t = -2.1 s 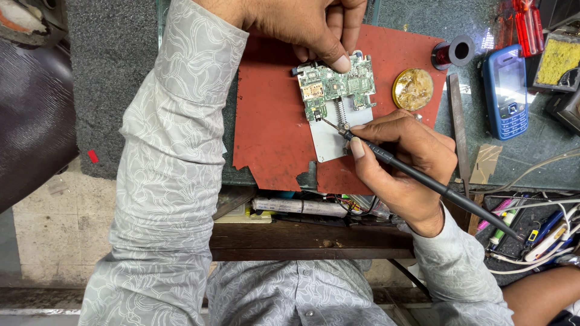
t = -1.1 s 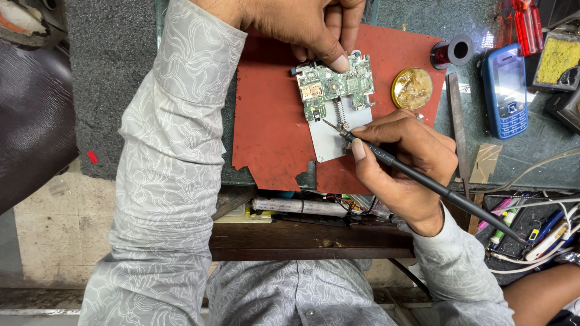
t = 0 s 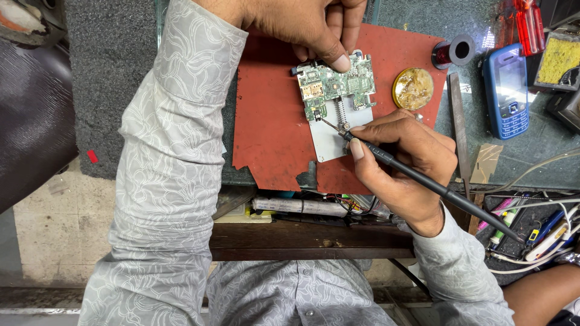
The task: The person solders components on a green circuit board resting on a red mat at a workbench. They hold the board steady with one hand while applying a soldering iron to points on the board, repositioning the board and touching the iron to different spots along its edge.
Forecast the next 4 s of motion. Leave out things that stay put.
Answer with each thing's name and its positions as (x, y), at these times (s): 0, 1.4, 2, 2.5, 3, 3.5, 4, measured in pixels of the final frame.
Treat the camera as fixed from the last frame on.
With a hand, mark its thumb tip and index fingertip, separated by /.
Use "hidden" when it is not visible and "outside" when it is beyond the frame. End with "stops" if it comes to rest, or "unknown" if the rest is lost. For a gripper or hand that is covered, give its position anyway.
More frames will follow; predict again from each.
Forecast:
black soldering iron: (414, 174) (415, 173) (414, 171) (414, 171) (414, 172) (427, 161) (467, 164)
left hand: (346, 63)/(343, 47) (343, 64)/(340, 49) (343, 63)/(340, 48) (346, 64)/(340, 49) (346, 64)/(339, 49) (344, 65)/(341, 49) (334, 83)/(355, 45)
right hand: (356, 144)/(362, 132) (358, 142)/(365, 131) (358, 139)/(364, 127) (358, 139)/(363, 128) (358, 140)/(364, 129) (392, 125)/(396, 123) (476, 115)/(472, 100)

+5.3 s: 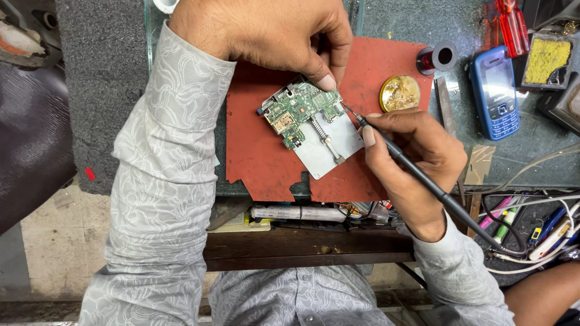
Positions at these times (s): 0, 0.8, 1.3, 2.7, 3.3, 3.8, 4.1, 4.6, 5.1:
black soldering iron: (412, 168) (394, 172) stops
right hand: (371, 134)/(378, 122) (359, 136)/(369, 128) stops

